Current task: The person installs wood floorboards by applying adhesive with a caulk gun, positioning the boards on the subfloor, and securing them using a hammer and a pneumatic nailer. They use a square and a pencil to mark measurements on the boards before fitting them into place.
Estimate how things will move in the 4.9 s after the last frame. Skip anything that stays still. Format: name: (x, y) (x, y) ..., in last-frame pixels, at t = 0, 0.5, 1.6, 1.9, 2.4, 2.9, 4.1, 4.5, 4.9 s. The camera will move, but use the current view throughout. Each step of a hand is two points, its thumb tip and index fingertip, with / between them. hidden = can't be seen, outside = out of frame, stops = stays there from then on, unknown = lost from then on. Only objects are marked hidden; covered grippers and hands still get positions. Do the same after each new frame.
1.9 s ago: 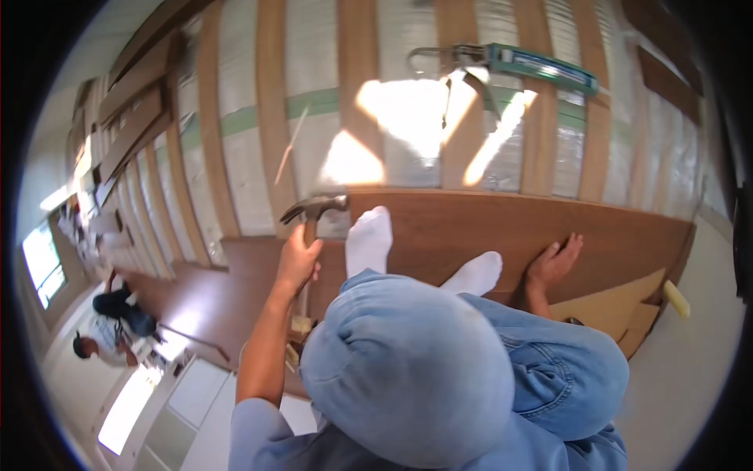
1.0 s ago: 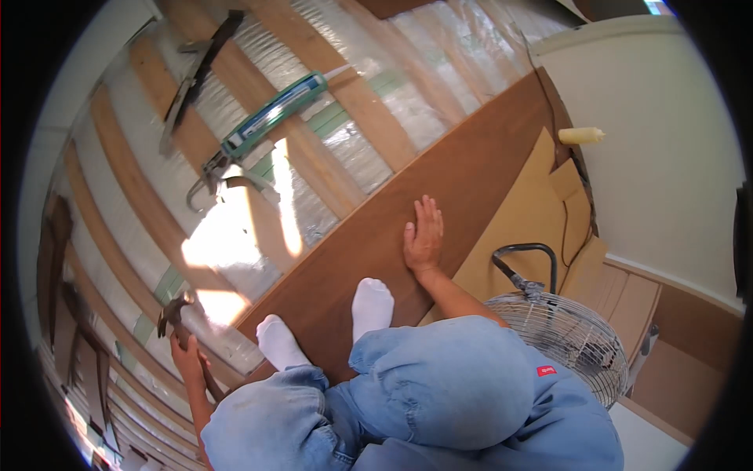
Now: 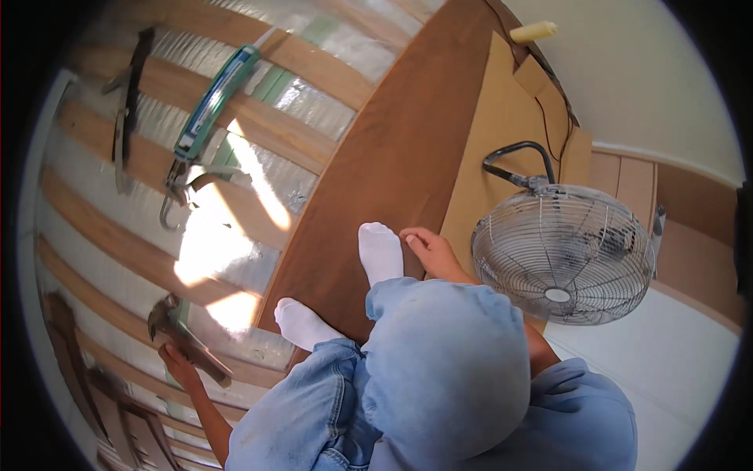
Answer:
silver pneumatic nailer: hidden (448, 324) (404, 182) (235, 216) (260, 329) (271, 332) (241, 331) (242, 302) (255, 308)
left hand: (168, 345)/(170, 341) (146, 310)/(150, 315) (261, 407)/(252, 413) (260, 406)/(249, 411) (259, 406)/(248, 410) (258, 409)/(247, 415) (260, 406)/(249, 409) stops
right hand: (410, 239)/(404, 234) (437, 357)/(437, 356) (443, 233)/(437, 199) (251, 225)/(261, 212) (268, 336)/(275, 326) (281, 338)/(286, 327) (258, 342)/(259, 325) (247, 311)/(251, 301) (266, 319)/(266, 311)

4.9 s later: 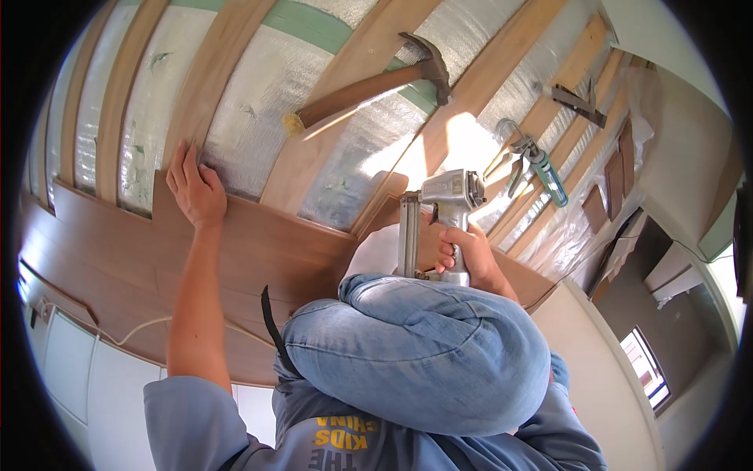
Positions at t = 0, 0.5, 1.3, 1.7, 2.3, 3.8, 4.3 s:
silver pneumatic nailer: (445, 217) (449, 220) (493, 249) (495, 249) (499, 248) (522, 269) (535, 274)
left hand: (200, 165)/(193, 144) (198, 166)/(191, 145) (183, 165)/(179, 143) (255, 115)/(250, 93) (495, 63)/(503, 46) (488, 57)/(498, 42) (481, 50)/(491, 33)
right hand: (445, 234)/(431, 221) (443, 239)/(432, 225) (492, 258)/(488, 256) (492, 263)/(486, 258) (495, 264)/(493, 264) (519, 280)/(521, 286) (533, 283)/(536, 289)

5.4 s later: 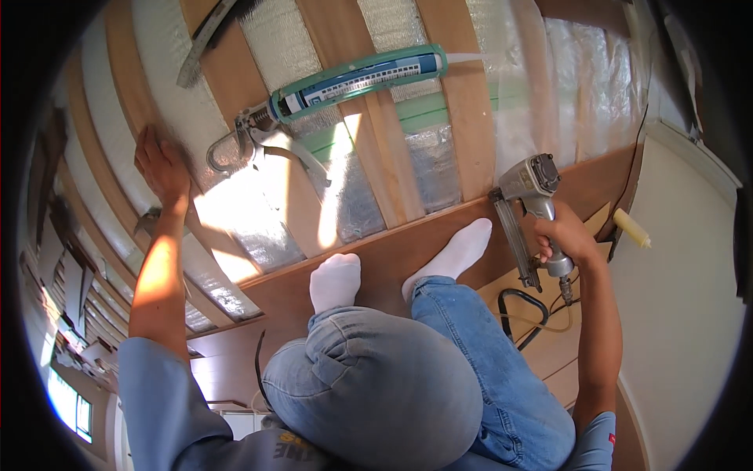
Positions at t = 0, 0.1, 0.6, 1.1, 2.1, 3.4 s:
silver pneumatic nailer: (532, 212) (532, 208) (535, 213) (533, 214) (538, 213) (573, 207)
thin wooden strip: (380, 162) (380, 162) (380, 162) (384, 187) (265, 91) hidden
left hand: (164, 139)/(151, 124) (163, 142)/(150, 127) (358, 171)/(377, 153) (380, 180)/(375, 157) (235, 113)/(230, 103) (312, 2)/outside
right hand: (537, 231)/(533, 223) (535, 228)/(539, 230) (533, 229)/(539, 236) (532, 229)/(536, 237) (534, 226)/(539, 233) (580, 225)/(567, 211)

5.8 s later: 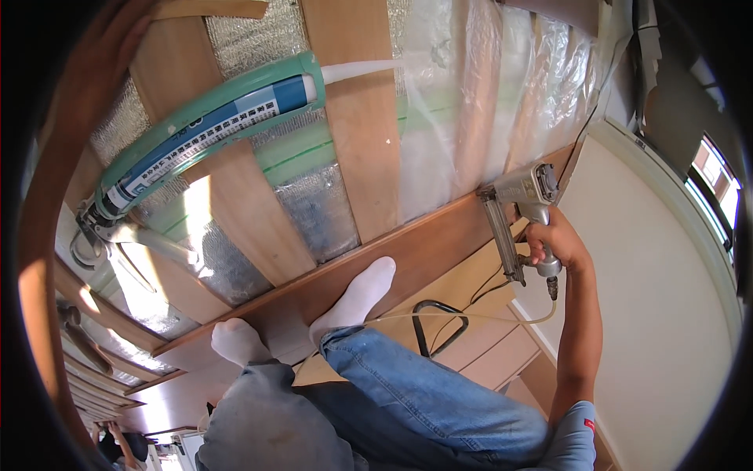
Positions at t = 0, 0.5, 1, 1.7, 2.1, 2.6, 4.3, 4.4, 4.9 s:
silver pneumatic nailer: (528, 217) (559, 248) (505, 262) (480, 254) (478, 253) (491, 265) stops
thin wooden strip: hidden (135, 25) (145, 27) (436, 50) (420, 52) (473, 117) stops
right hand: (534, 234)/(527, 228) (552, 268)/(555, 233) (484, 265)/(507, 270) (461, 251)/(480, 260) (459, 251)/(479, 260) (474, 236)/(491, 233) unknown

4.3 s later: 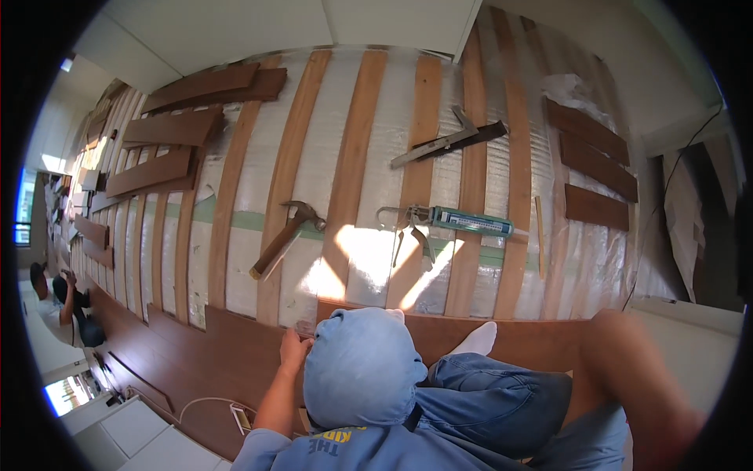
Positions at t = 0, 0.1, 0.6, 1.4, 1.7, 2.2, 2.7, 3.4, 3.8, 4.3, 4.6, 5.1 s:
metal try square: (439, 142) (439, 142) (439, 142) (441, 151) (461, 160) (476, 307) (470, 325) (461, 339) (466, 342) stops
red pencil: hidden hidden hidden (540, 293) (528, 370) (461, 345) (450, 337) (478, 371) (455, 370) stops
left hand: (313, 340)/(298, 335) (302, 343)/(290, 340) (298, 310)/(296, 314) (398, 159)/(391, 166) (438, 170)/(439, 171) (421, 360)/(417, 357) (431, 330)/(446, 325) (431, 315)/(441, 301) (432, 315)/(447, 301) (431, 316)/(450, 304) stops

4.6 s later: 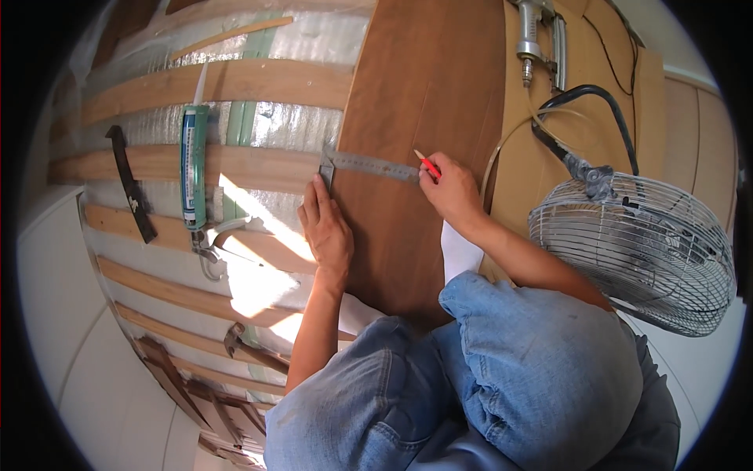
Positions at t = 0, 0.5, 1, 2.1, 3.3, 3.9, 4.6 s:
green caulk gun: (193, 180) (193, 180) (193, 180) (193, 180) (201, 171) (146, 279) (168, 284)
metal try square: (367, 165) (368, 164) (361, 165) (347, 163) (389, 89) (427, 46) (433, 54)
red pencil: (429, 166) (428, 159) (428, 159) (358, 153) (422, 88) (456, 58) outside
left hand: (331, 203)/(317, 176) (330, 204)/(319, 176) (333, 203)/(321, 177) (333, 204)/(321, 177) (222, 186)/(189, 176) (157, 268)/(150, 280) (190, 320)/(188, 323)
right hand: (424, 169)/(429, 167) (422, 170)/(428, 168) (420, 171)/(427, 170) (372, 157)/(371, 156) (428, 97)/(425, 79) (459, 66)/(463, 53) outside

